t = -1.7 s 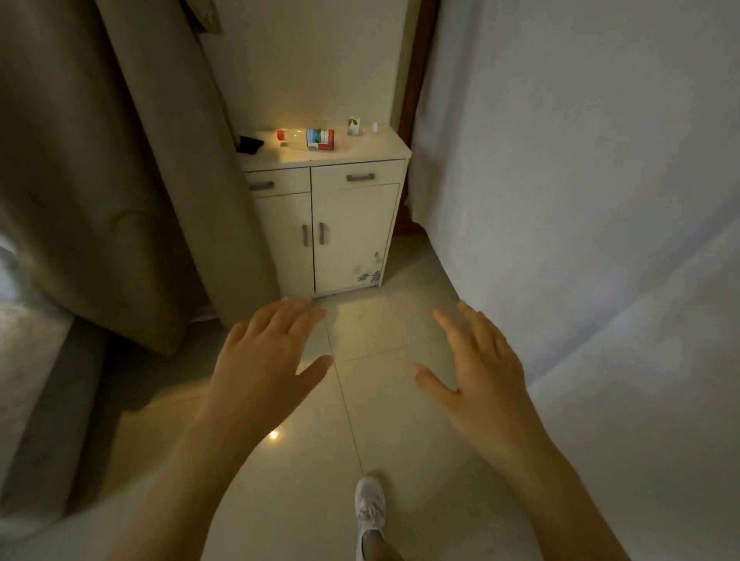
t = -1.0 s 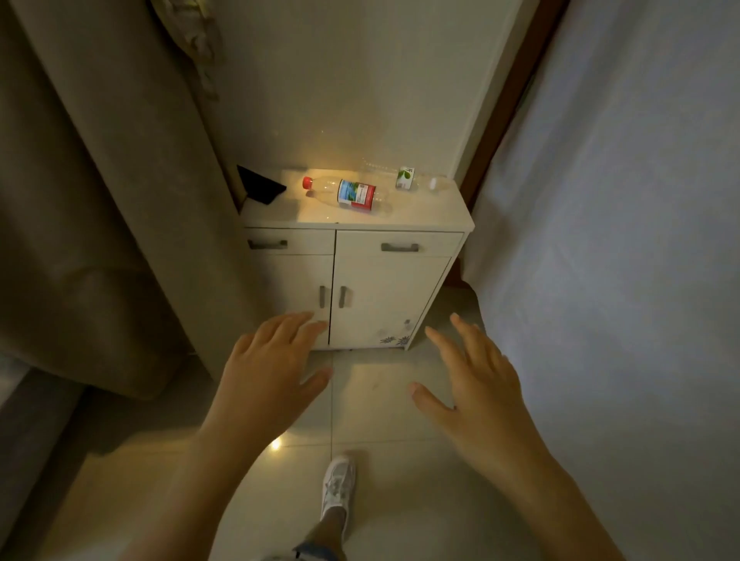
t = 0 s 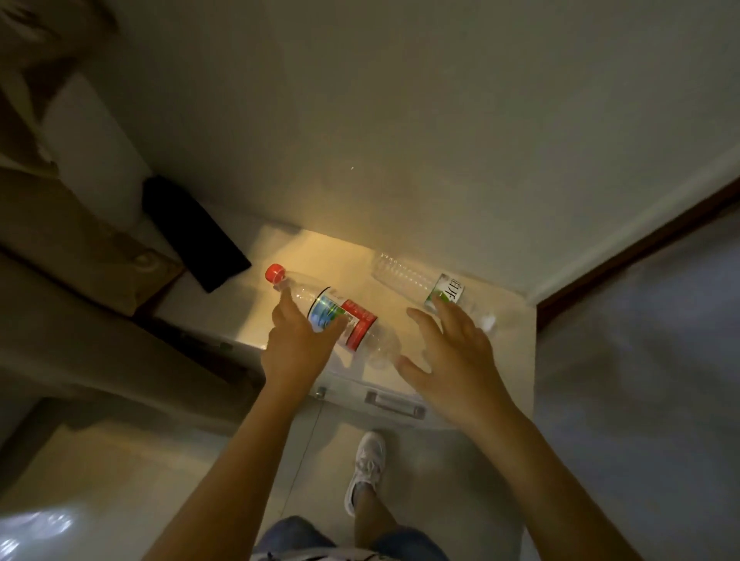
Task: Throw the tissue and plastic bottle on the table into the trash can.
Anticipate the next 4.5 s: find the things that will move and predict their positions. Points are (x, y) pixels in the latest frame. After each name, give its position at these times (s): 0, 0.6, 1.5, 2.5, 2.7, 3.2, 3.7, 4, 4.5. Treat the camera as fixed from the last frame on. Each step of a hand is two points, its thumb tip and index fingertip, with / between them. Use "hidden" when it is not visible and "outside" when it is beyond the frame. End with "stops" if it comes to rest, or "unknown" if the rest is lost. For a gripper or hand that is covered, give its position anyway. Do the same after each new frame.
clear plastic bottle with red cap and red label: (333, 315) (330, 295) (266, 326) outside hidden hidden hidden hidden hidden
clear plastic bottle with white cap and green-leaf label: (434, 289) (423, 311) (410, 342) outside outside hidden hidden hidden hidden
left hand: (347, 315)/(293, 284) (349, 302)/(308, 280) (285, 327)/(260, 297) outside unknown
right hand: (394, 353)/(408, 305) (411, 315)/(397, 294) (377, 328)/(424, 278) outside outside unknown

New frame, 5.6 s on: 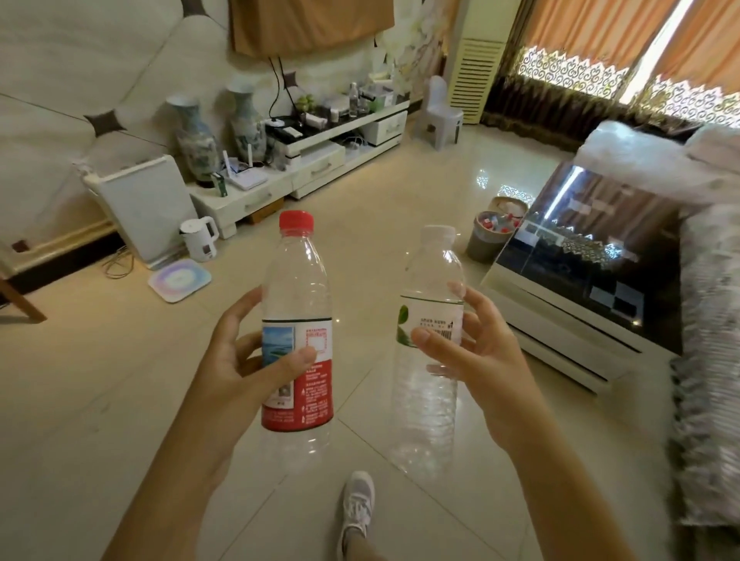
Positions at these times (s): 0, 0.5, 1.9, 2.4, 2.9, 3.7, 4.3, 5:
clear plastic bottle with red cap and red label: (297, 347) (334, 174) (410, 66) (426, 55) (476, 65) (531, 99) (515, 159) (502, 207)
clear plastic bottle with white cap and green-leaf label: (428, 350) (407, 171) (446, 75) (453, 64) (492, 82) (533, 109) (517, 169) (500, 216)
left hand: (305, 356)/(264, 283) (339, 172)/(311, 142) (412, 66)/(407, 54) (428, 53)/(429, 47) (477, 62)/(481, 61) (533, 95)/(539, 101) (518, 159)/(516, 163) (497, 206)/(505, 207)
right hand: (421, 347)/(442, 282) (403, 157)/(416, 145) (444, 63)/(459, 68) (452, 54)/(467, 61) (494, 74)/(507, 81) (536, 104)/(548, 114) (519, 166)/(523, 174) (500, 212)/(507, 221)

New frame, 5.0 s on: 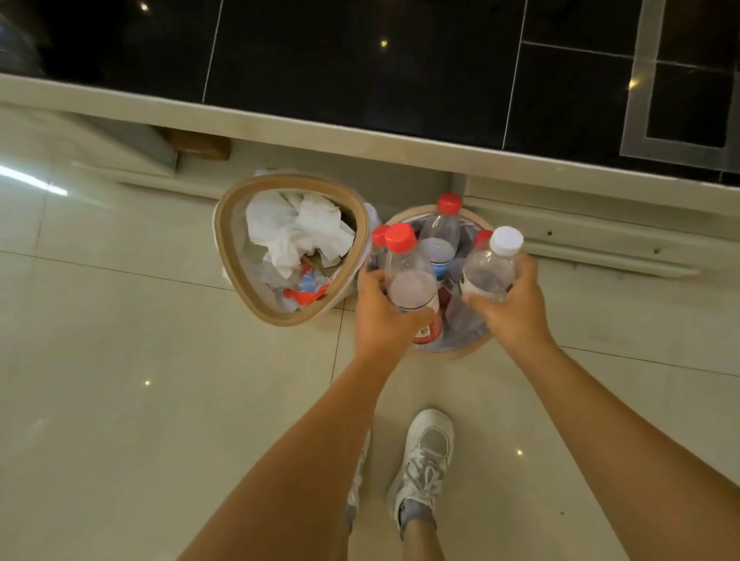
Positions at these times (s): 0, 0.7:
clear plastic bottle with white cap and green-leaf label: (483, 283) (455, 266)
left hand: (437, 312)/(395, 275) (421, 309)/(376, 253)
right hand: (459, 289)/(500, 251) (435, 309)/(460, 261)

